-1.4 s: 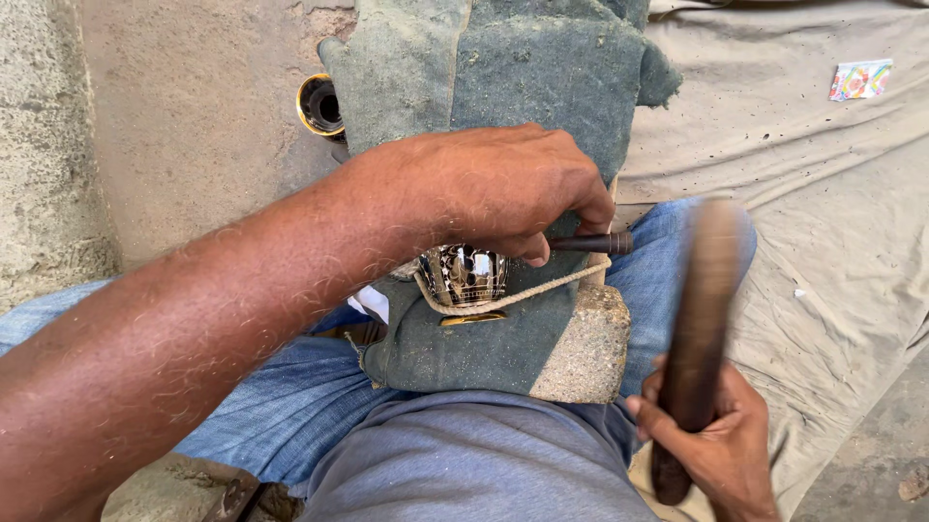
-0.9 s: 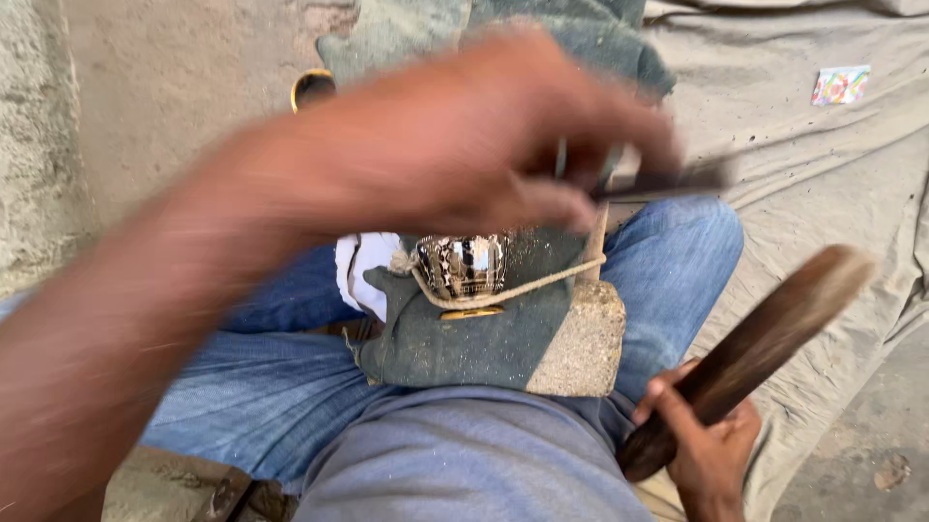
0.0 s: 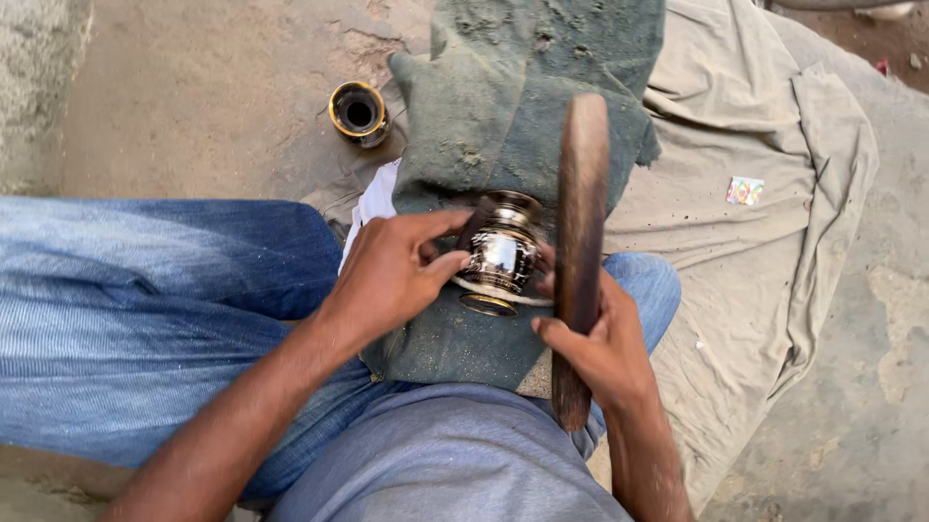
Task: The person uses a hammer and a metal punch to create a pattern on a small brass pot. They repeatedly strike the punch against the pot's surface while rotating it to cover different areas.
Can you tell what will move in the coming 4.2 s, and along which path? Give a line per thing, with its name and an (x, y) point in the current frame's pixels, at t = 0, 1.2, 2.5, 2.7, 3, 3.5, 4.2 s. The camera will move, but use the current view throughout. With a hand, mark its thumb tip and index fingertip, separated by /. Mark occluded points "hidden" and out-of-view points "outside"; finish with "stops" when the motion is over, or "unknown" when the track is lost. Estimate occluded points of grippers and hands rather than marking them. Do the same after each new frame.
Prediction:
dark wooden mallet stick: (579, 261) (698, 120) (671, 161) (687, 145) (682, 155) (737, 122) (764, 128)
dark metal punch: (473, 228) (494, 177) (514, 166) (514, 163) (514, 163) (517, 161) (522, 161)
small engraved brass pot: (501, 254) (510, 220) stops
left hand: (468, 260)/(471, 210) (511, 208)/(489, 179) (521, 200)/(512, 145) (522, 200)/(513, 145) (518, 200)/(511, 143) (518, 200)/(517, 138) (520, 197)/(524, 130)
right hand: (538, 326)/(547, 250) (709, 200)/(724, 135) (736, 197)/(725, 167) (733, 205)/(728, 181) (733, 210)/(734, 193) (725, 211)/(735, 200) (726, 238)/(740, 227)

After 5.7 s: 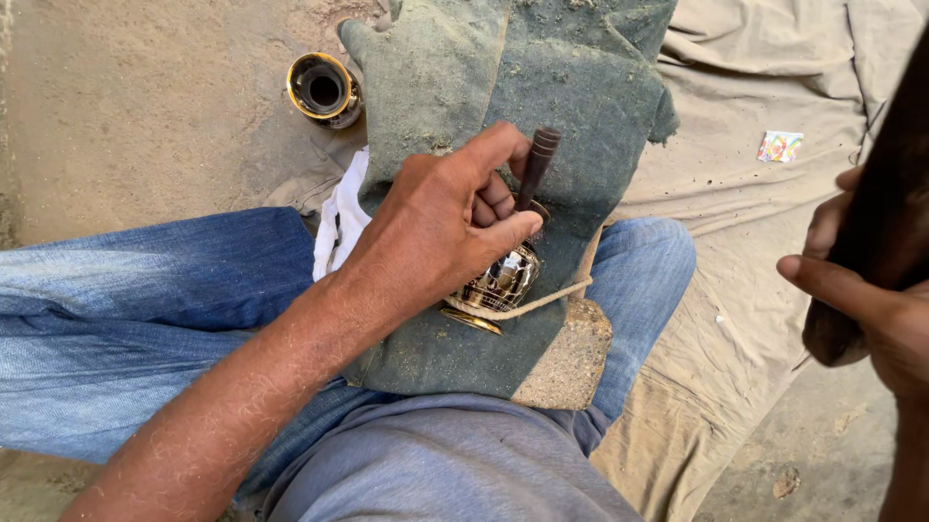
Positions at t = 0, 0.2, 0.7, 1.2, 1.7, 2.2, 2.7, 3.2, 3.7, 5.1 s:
dark wooden mallet stick: (888, 210) (759, 156) (839, 132) (719, 213) (734, 194) (771, 194) (832, 224) (830, 233) (813, 309) (797, 331)
dark metal punch: (531, 177) (559, 188) (556, 187) (556, 194) (557, 198) (559, 201) (553, 202) (554, 209) (562, 194) (503, 209)
left hand: (536, 226)/(531, 181) (548, 230)/(560, 162) (545, 231)/(561, 162) (544, 239)/(565, 175) (542, 243)/(568, 173) (534, 248)/(572, 177) (530, 247)/(573, 182) (528, 250)/(574, 185) (534, 240)/(562, 187) (510, 253)/(497, 207)
right hand: (789, 265)/(838, 192) (783, 255)/(793, 193) (781, 254)/(797, 204) (765, 273)/(765, 227) (751, 277)/(778, 244) (742, 291)/(775, 244) (722, 296)/(764, 272) (723, 313)/(744, 284) (703, 324)/(743, 303) (765, 346)/(828, 252)

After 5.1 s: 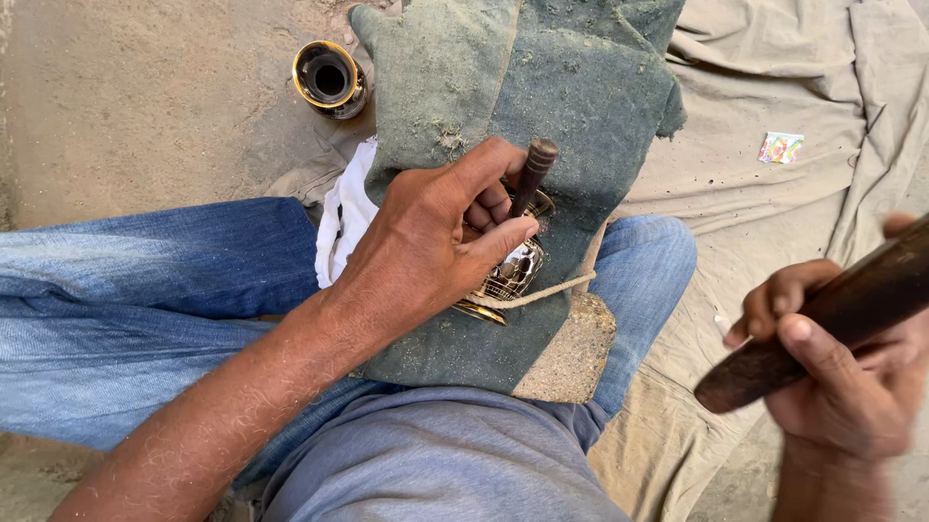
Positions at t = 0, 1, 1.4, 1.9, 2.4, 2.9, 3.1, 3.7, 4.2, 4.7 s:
dark wooden mallet stick: (835, 312) (749, 192) (851, 125) (822, 197) (642, 319) (784, 306) (830, 158) (673, 83) (779, 88) (773, 107)
dark metal punch: (527, 184) (546, 184) (546, 186) (486, 173) (281, 202) (478, 193) (465, 188) (493, 185) stops
left hand: (533, 231)/(521, 182) (539, 229)/(547, 161) (539, 231)/(547, 166) (486, 229)/(475, 185) (282, 228)/(268, 197) (492, 233)/(478, 183) (492, 223)/(464, 193) (508, 223)/(490, 162) (503, 236)/(497, 167) (505, 239)/(502, 167)
right hand: (802, 327)/(867, 231) (800, 268)/(792, 205) (799, 272)/(799, 215) (751, 304)/(788, 273) (609, 330)/(615, 321) (720, 336)/(799, 265) (728, 265)/(752, 255) (778, 162)/(778, 136) (772, 184)/(754, 154) (753, 194)/(742, 156)

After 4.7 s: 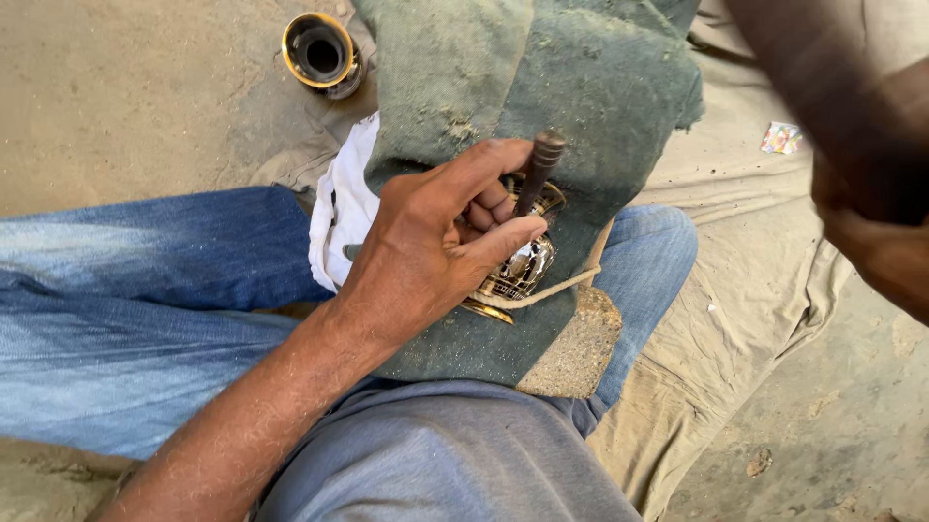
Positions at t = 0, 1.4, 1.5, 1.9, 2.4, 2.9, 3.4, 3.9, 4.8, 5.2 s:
dark wooden mallet stick: (835, 94) (714, 160) (830, 105) (768, 116) (837, 164) (739, 221) (719, 156) hidden hidden (843, 133)
dark metal punch: (533, 180) (544, 180) (543, 179) (546, 178) (535, 189) (247, 61) outside (307, 104) (538, 162) (519, 143)
small black gold-rimmed pot: (324, 57) (324, 57) (324, 57) (324, 57) (324, 57) (310, 51) (270, 21) (304, 78) (294, 76) (294, 76)
left hand: (537, 237)/(538, 157) (536, 230)/(551, 150) (534, 229)/(548, 150) (536, 231)/(554, 147) (531, 235)/(542, 151) (279, 61)/(288, 27) outside (327, 93)/(307, 73) (518, 220)/(536, 164) (514, 196)/(527, 134)
right hand: (803, 190)/(793, 148) (790, 231)/(782, 190) (780, 200)/(828, 152) (760, 223)/(796, 180) (734, 266)/(759, 258) (593, 265)/(642, 257) (580, 242)/(620, 221) outside/(696, 500) (729, 399)/(819, 393) (726, 255)/(765, 218)

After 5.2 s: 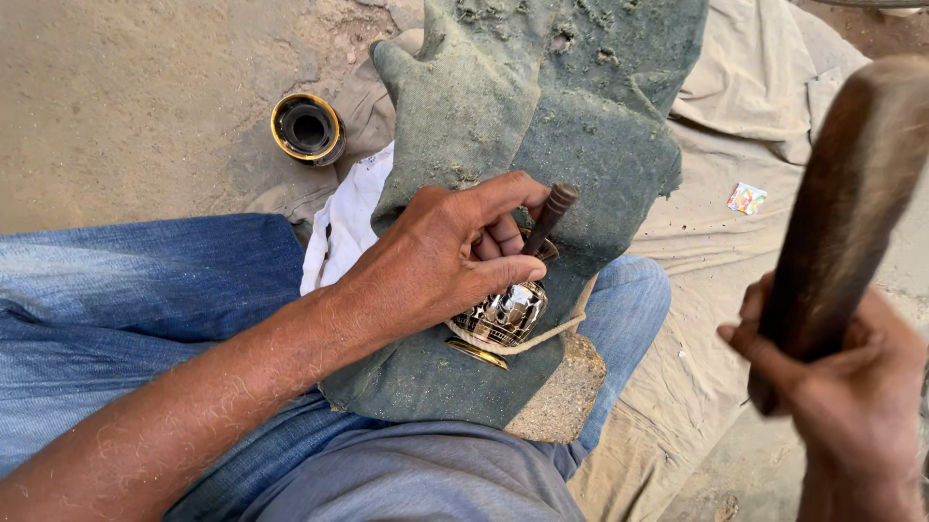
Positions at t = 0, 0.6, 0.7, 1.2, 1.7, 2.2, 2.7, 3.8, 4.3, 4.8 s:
dark wooden mallet stick: (835, 232) (709, 205) (796, 127) (895, 297) (906, 284) (847, 278) (749, 279) (858, 275) (727, 270) (853, 244)
dark metal punch: (544, 223) (543, 225) (536, 223) (565, 243) (569, 246) (568, 247) (563, 250) (539, 251) (545, 261) (520, 253)
left hand: (538, 273)/(552, 215) (537, 269)/(541, 227) (530, 270)/(531, 221) (550, 293)/(567, 227) (549, 294)/(581, 220) (546, 288)/(582, 225) (542, 289)/(581, 235) (523, 301)/(547, 241) (523, 298)/(557, 230) (515, 302)/(529, 232)
right hand: (728, 334)/(764, 302) (755, 242)/(754, 179) (761, 213)/(782, 151) (803, 284)/(837, 273) (798, 342)/(829, 291) (753, 310)/(767, 285) (721, 334)/(739, 289) (746, 327)/(786, 283) (750, 307)/(776, 255) (759, 290)/(793, 255)

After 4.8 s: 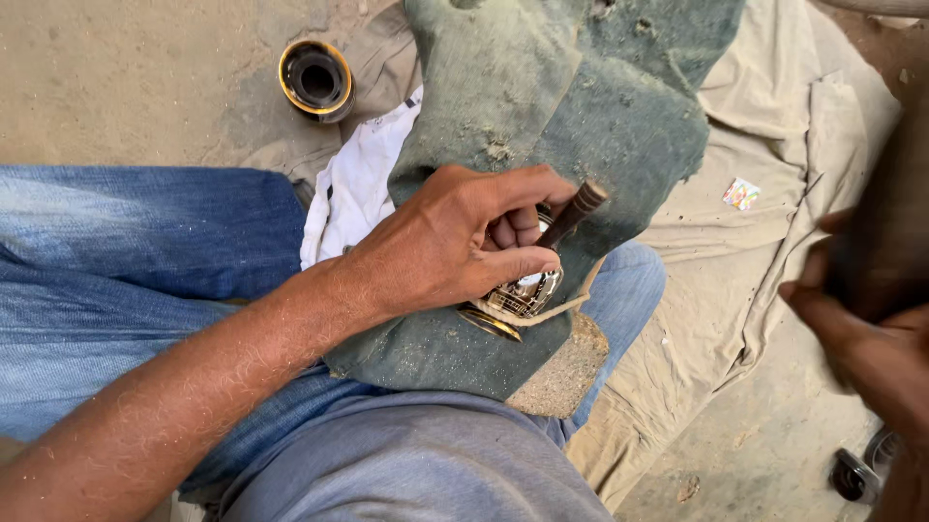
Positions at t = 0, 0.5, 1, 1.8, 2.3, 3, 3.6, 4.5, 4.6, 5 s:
dark wooden mallet stick: (888, 232) (741, 226) (874, 134) (820, 180) (686, 352) (749, 344) (750, 351) (681, 365) (760, 380) (766, 384)
dark metal punch: (566, 219) (572, 227) (550, 204) (504, 186) (637, 259) (646, 276) (643, 276) stops
left hand: (556, 269)/(577, 197) (550, 274)/(577, 209) (548, 251)/(546, 204) (535, 237)/(517, 185) (608, 292)/(650, 244) (609, 300)/(650, 258) (600, 302)/(666, 262) (599, 308)/(656, 275) (599, 305)/(658, 272) (599, 303)/(669, 278)
right hand: (786, 275)/(825, 241) (788, 282)/(812, 232) (780, 228)/(792, 202) (779, 259)/(847, 184) (623, 384)/(654, 351) (669, 392)/(694, 371) (665, 401)/(689, 389) (631, 405)/(657, 400) (643, 399)/(665, 398) (646, 399)/(665, 401)

